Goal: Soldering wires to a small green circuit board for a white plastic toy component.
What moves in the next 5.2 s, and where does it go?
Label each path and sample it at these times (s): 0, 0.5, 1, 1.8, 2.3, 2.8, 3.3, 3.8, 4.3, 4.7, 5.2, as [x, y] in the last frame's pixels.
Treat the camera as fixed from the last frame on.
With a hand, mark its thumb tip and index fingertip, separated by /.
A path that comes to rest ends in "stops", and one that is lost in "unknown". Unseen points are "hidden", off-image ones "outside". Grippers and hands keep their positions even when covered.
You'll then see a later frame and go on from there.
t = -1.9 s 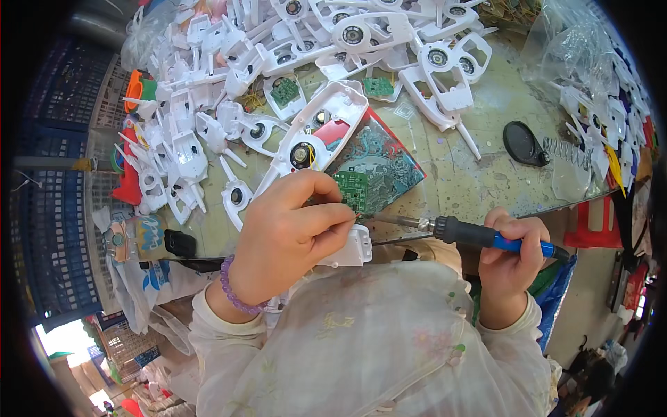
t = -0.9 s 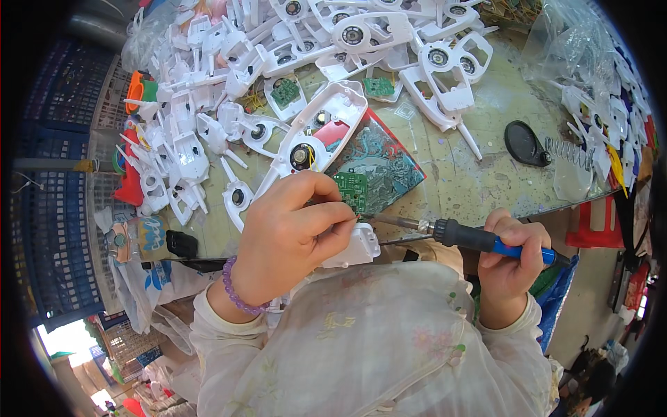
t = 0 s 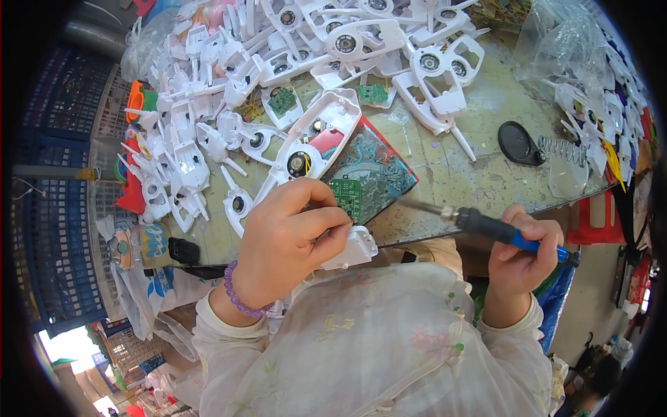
blue and black soldering iron: [486, 225] [618, 205] [569, 156] stops
white front shell with speaker: [314, 143] [314, 143] [314, 143] [294, 159] [243, 229] [247, 212] [241, 248] [237, 241] [262, 202] [261, 224] [289, 221]
small green circuit board: [347, 197] [336, 200] [333, 201] [312, 212] [273, 236] [258, 224] hidden hidden hidden hidden hidden
white plastic back shell: [354, 248] [343, 251] [343, 250] [304, 249] [283, 256] [299, 236] [298, 251] [298, 243] [290, 228] [284, 229] [292, 234]
left hand: [339, 227]/[340, 219] [330, 229]/[330, 219] [333, 230]/[331, 221] [289, 235]/[286, 224] [267, 251]/[259, 243] [287, 231]/[281, 218] [292, 231]/[252, 185] [295, 232]/[280, 204] [277, 218]/[262, 205] [269, 227]/[254, 212] [285, 230]/[288, 184]
right hand: [560, 238]/[530, 236] [651, 229]/[637, 217] [595, 152]/[583, 154] [323, 147]/[315, 107] [286, 239]/[251, 223] [289, 232]/[245, 204] [294, 277]/[246, 254] [285, 278]/[247, 241] [299, 249]/[267, 223] [300, 267]/[271, 244] [315, 260]/[287, 236]

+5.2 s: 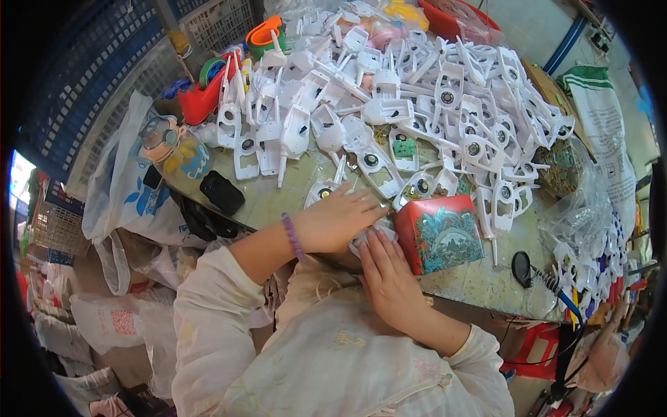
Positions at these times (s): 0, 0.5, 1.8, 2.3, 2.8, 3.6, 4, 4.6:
white front shell with speaker: [370, 236] [225, 234] hidden hidden hidden hidden hidden hidden
white plastic back shell: [361, 247] [224, 245] hidden hidden hidden hidden hidden hidden
white front shell with speaker: [324, 194] [324, 194] [324, 194] [325, 201] [397, 259] [416, 166] [429, 166] [429, 166]
white plastic back shell: [357, 133] [357, 133] [357, 133] [357, 133] [357, 133] [353, 128] [392, 128] [401, 265]
left hand: [346, 240]/[380, 207] [222, 266]/[231, 220] [279, 272]/[274, 275] [334, 214]/[324, 180] [377, 286]/[420, 225] [355, 125]/[360, 114] [354, 106]/[345, 101] [343, 212]/[348, 179]
right hand: [370, 277]/[365, 246] [393, 311]/[392, 306] [357, 317]/[347, 309] [375, 319]/[370, 310] [447, 253]/[447, 232] [450, 193]/[455, 169] [436, 200]/[450, 167] [391, 250]/[392, 236]

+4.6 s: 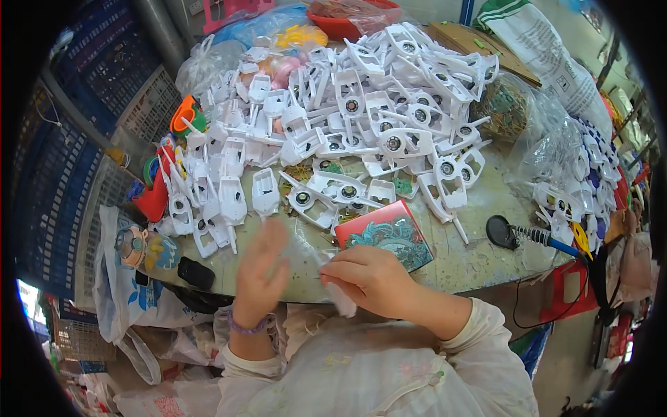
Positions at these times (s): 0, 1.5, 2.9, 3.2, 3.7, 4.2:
white plastic back shell: [340, 294] [317, 286] [324, 291] [326, 295] [338, 301] [342, 303]
white front shell with speaker: [402, 179] [420, 169] [390, 229] [389, 230] [405, 213] [407, 209]
small green circuit board: [403, 188] [427, 172] [407, 241] [405, 245] [413, 242] [390, 243]
left hand: [285, 261]/[277, 231] [316, 275]/[314, 272] [325, 282]/[328, 274] [327, 284]/[330, 272] [338, 279]/[344, 274] [339, 280]/[341, 278]
right hand: [333, 282]/[324, 271] [425, 182]/[422, 165] [399, 261]/[402, 233] [396, 269]/[404, 240] [423, 241]/[414, 223] [400, 237]/[394, 225]

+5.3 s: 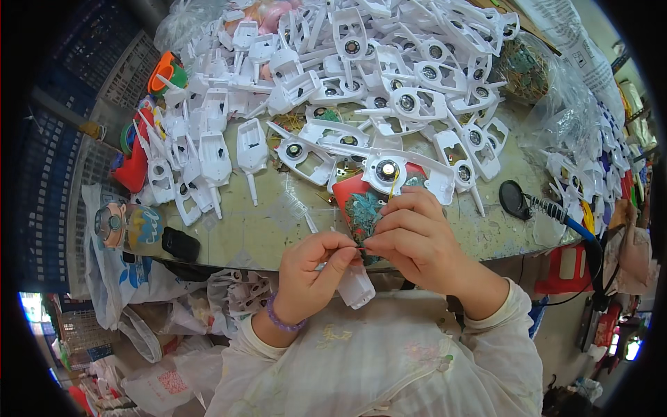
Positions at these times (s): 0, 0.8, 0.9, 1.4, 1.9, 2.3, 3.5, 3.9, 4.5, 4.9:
blue and black soldering iron: [554, 213] [554, 213] [554, 213] [554, 213] [560, 214] [597, 277] [458, 288] [458, 291] [466, 291] [484, 213]
small green circuit board: [377, 231] [395, 218] [389, 218] [387, 218] [391, 221] [394, 221] hidden [394, 219] stops
left hand: [350, 253]/[353, 248] [376, 244]/[381, 233] [375, 246]/[381, 235] [363, 243]/[368, 238] [371, 246]/[372, 240] [371, 248]/[374, 240] unknown
right hand: [379, 252]/[373, 245] [404, 244]/[420, 206] [437, 238]/[457, 207] [566, 249]/[569, 248] [577, 218]/[572, 214] [615, 304]/[611, 299] [487, 345]/[487, 315] [474, 344]/[485, 317] [494, 351]/[495, 319] [477, 288]/[506, 241]

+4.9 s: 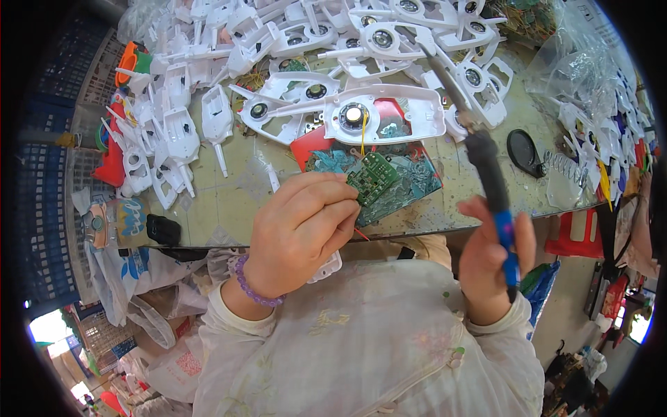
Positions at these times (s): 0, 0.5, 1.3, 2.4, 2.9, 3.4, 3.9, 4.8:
blue and black soldering iron: [488, 172] [396, 151] [393, 147] [383, 152] [384, 152] [385, 153] [384, 151] [479, 242]
white plastic back shell: [328, 266] [326, 266] [321, 257] [312, 268] [318, 268] [321, 268] hidden hidden
left hand: [346, 213]/[350, 205] [347, 219]/[347, 206] [327, 240]/[336, 226] [332, 214]/[348, 201] [331, 213]/[352, 197] [331, 217]/[351, 197] [331, 219]/[351, 199] [329, 216]/[345, 199]
right hand: [479, 270]/[519, 210] [372, 228]/[378, 201] [379, 225]/[385, 197] [374, 229]/[379, 196] [383, 228]/[388, 193] [376, 224]/[388, 187] [382, 227]/[390, 187] [530, 283]/[503, 257]

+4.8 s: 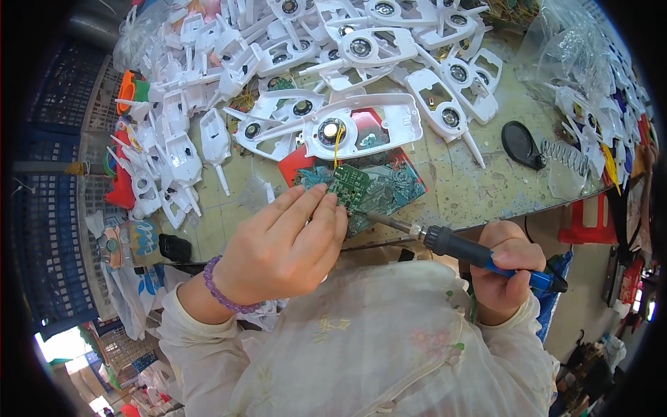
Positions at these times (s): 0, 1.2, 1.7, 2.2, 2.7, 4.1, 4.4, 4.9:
blue and black soldering iron: [459, 247] [456, 245] [455, 246] [458, 244] [480, 235] hidden hidden hidden
white plastic back shell: hidden hidden hidden hidden hidden [308, 278] [319, 259] [252, 220]
white front shell with speaker: [357, 126] [357, 126] [357, 126] [357, 126] [357, 126] [357, 126] [325, 146] [258, 215]
small green circuit board: [349, 188] [345, 187] [346, 188] [345, 188] [345, 188] [337, 184] [315, 202] [252, 227]
right hand: [524, 285]/[495, 258] [522, 279]/[491, 254] [521, 282]/[490, 255] [524, 280]/[493, 254] [545, 272]/[518, 244] [453, 148]/[457, 127] [357, 144]/[363, 116] [296, 244]/[269, 232]

